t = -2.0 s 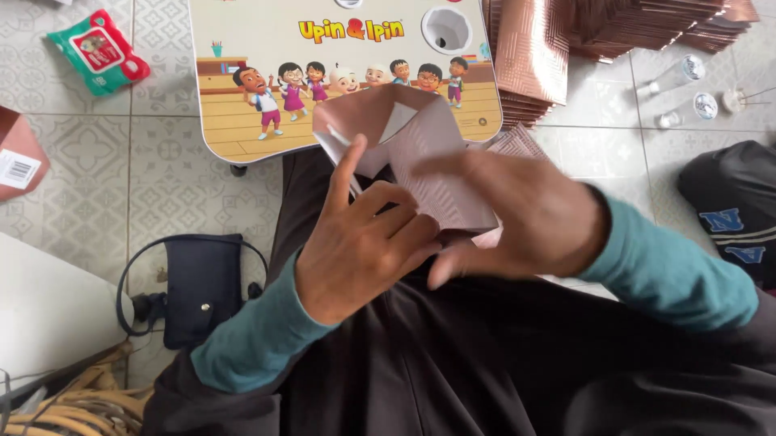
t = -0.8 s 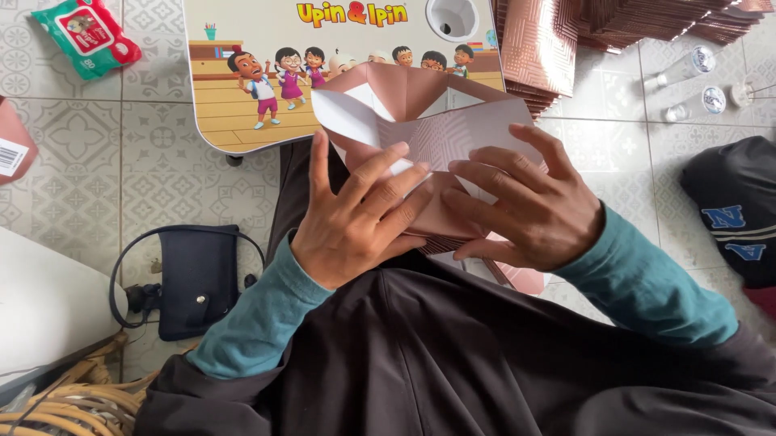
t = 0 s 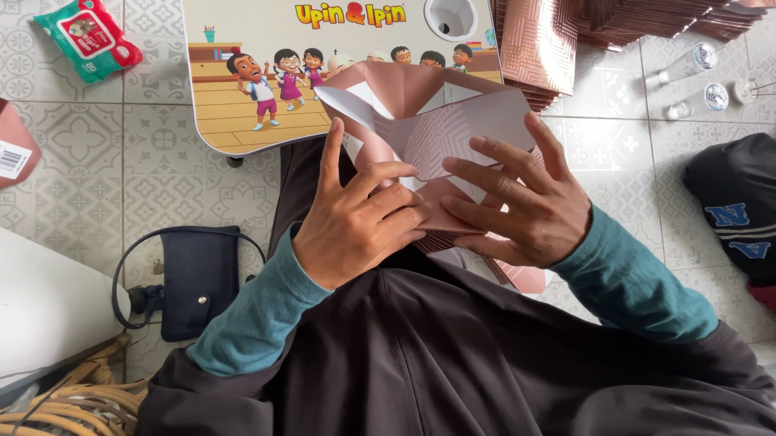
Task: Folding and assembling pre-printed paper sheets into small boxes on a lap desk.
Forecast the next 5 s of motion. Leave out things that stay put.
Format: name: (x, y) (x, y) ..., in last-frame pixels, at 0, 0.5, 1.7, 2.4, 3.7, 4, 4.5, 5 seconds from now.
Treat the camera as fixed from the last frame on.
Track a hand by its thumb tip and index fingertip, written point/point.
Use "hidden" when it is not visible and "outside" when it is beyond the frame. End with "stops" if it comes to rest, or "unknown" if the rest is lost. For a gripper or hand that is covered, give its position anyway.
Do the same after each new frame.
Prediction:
rose-gold patterned paper bag: (424, 151) (430, 152) (410, 161) (412, 146) (408, 260) (412, 263) stops
left hand: (428, 218)/(420, 208) (427, 214)/(424, 216) (387, 187)/(388, 197) (426, 206)/(432, 195) (376, 226)/(405, 198) (381, 226)/(406, 204) (389, 218)/(407, 210) (394, 217)/(406, 212)
right hand: (454, 240)/(448, 198) (452, 227)/(444, 208) (451, 210)/(444, 183) (443, 205)/(447, 196) (430, 235)/(435, 187) (433, 215)/(431, 191) (435, 209)/(434, 193) (410, 215)/(412, 202)

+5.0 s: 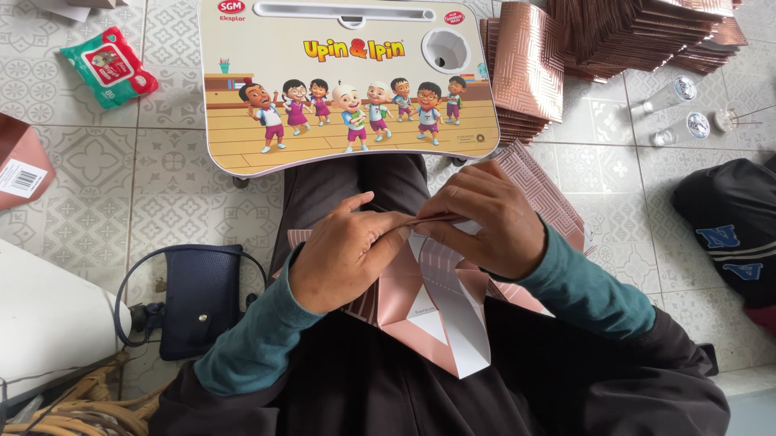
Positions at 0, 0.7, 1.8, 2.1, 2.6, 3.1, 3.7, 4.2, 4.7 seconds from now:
rose-gold patterned paper bag: (422, 279) (421, 275) (367, 75) (364, 91) (363, 90) (361, 80) stops
left hand: (402, 230)/(413, 226) (402, 224)/(414, 222) (323, 141)/(319, 103) (317, 142)/(313, 106) (316, 142)/(324, 133) (321, 113)/(332, 121) (320, 132)/(328, 126) (318, 108)/(312, 108) (366, 145)/(341, 113)
right hand: (417, 229)/(419, 216) (458, 202)/(464, 200) (438, 165)/(459, 138) (416, 136)/(420, 107) (416, 126)/(411, 117) (416, 113)/(416, 113) (417, 122)/(414, 117) (421, 114)/(425, 126) (402, 131)/(402, 114)

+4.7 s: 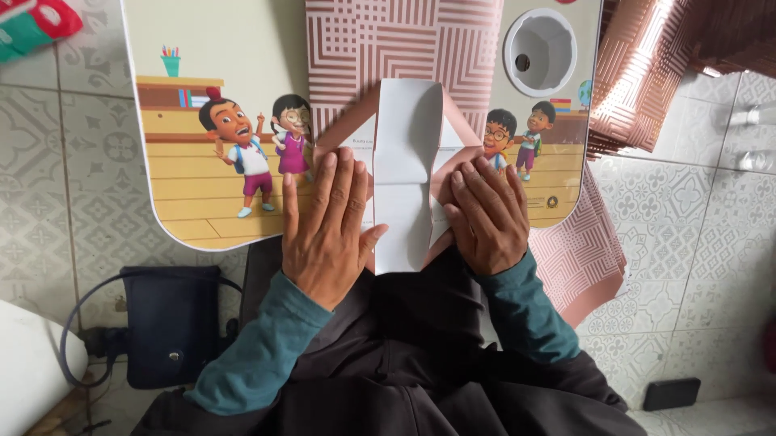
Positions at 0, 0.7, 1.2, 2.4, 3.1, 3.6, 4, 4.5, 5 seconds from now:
rose-gold patterned paper bag: (404, 103) (391, 110) (408, 131) (393, 115) (405, 116) (408, 118) (401, 114) (400, 114) (394, 119)
left hand: (389, 222)/(361, 161) (392, 226)/(371, 173) (363, 187)/(367, 163) (355, 213)/(344, 172) (370, 273)/(376, 192) (351, 230)/(368, 219) (375, 240)/(358, 231) (376, 185)/(384, 184) (361, 172)/(389, 176)
right hand: (445, 202)/(451, 174) (383, 225)/(383, 180) (455, 194)/(441, 168) (341, 199)/(340, 159) (462, 200)/(461, 162) (439, 253)/(450, 219) (447, 232)/(447, 228) (446, 214)/(440, 203) (351, 240)/(332, 227)

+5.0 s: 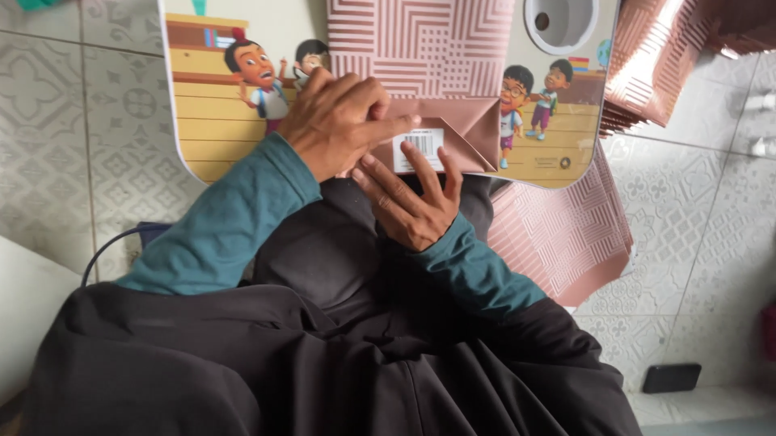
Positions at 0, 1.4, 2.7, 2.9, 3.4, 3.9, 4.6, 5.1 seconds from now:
rose-gold patterned paper bag: (417, 61) (447, 65) (459, 55) (441, 68) (429, 54) (618, 27) (769, 29) (665, 18)
left hand: (383, 117)/(409, 121) (397, 107)/(450, 105) (301, 138)/(291, 110) (303, 141)/(307, 126) (305, 128)/(317, 126) (416, 110)/(424, 120) (640, 87)/(662, 34) (575, 91)/(586, 53)
right hand: (371, 184)/(356, 167) (488, 194)/(508, 155) (464, 143)/(460, 144) (473, 144)/(464, 156) (474, 127)/(454, 125) (590, 124)/(560, 123) (730, 81)/(722, 78) (630, 77)/(657, 67)

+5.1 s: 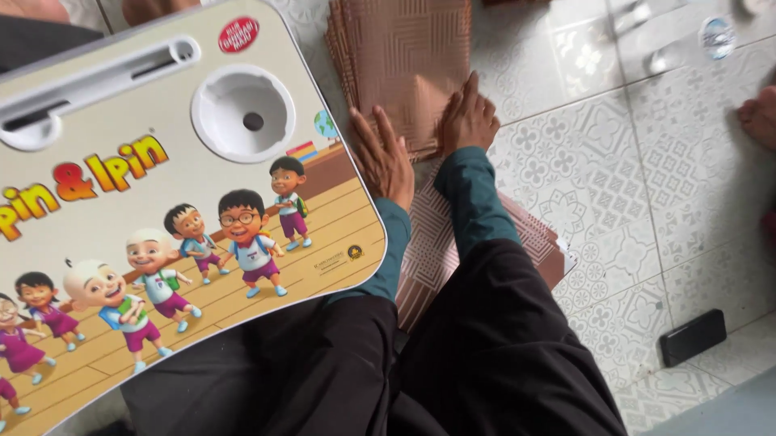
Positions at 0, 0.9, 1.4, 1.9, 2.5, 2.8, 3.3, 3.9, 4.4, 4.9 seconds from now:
rose-gold patterned paper bag: (410, 61) (412, 82) stops
rose-gold patterned paper bag: (455, 242) (455, 242) (461, 255) (467, 274) (518, 295) (520, 294) (39, 226) (26, 222) (50, 210) (64, 216)
left hand: (401, 138)/(377, 110) (419, 186)/(395, 150) (411, 252)/(399, 225) (405, 244)/(402, 231) (415, 270)/(411, 262) (356, 312)/(360, 306) outside outside (153, 264)/(106, 223) (161, 262)/(112, 220)
right hand: (455, 95)/(475, 74) (509, 171)/(534, 155) (500, 279)/(535, 284) (524, 295)/(546, 289) (597, 306)/(612, 318) (644, 298)/(649, 297) (373, 106)/(366, 111) (271, 161)/(274, 150) (215, 226)/(199, 223) (203, 281)/(181, 269)

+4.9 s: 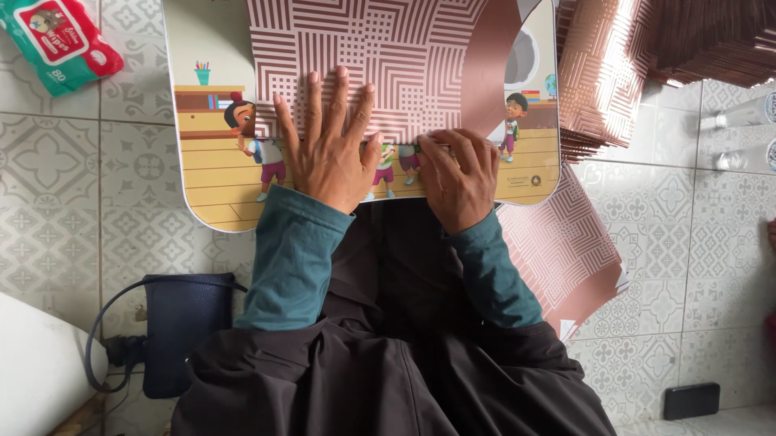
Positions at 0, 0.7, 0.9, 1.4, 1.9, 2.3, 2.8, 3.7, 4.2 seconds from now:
rose-gold patterned paper bag: (382, 61) (380, 68) (382, 69) (372, 70) (377, 70) (380, 67) (363, 158) (351, 143) (357, 133)
left hand: (378, 136)/(369, 87) (297, 132)/(294, 79) (272, 134)/(267, 86) (268, 134)/(266, 87) (250, 135)/(270, 93) (325, 127)/(337, 82) (392, 195)/(381, 148) (393, 195)/(377, 147) (376, 194)/(367, 153)
right hand: (422, 157)/(421, 137) (481, 156)/(486, 143) (488, 159)/(492, 152) (349, 158)/(342, 141) (363, 153)/(355, 133) (389, 162)/(388, 148) (384, 261)/(376, 246) (339, 56)/(336, 18) (236, 47)/(225, 4)

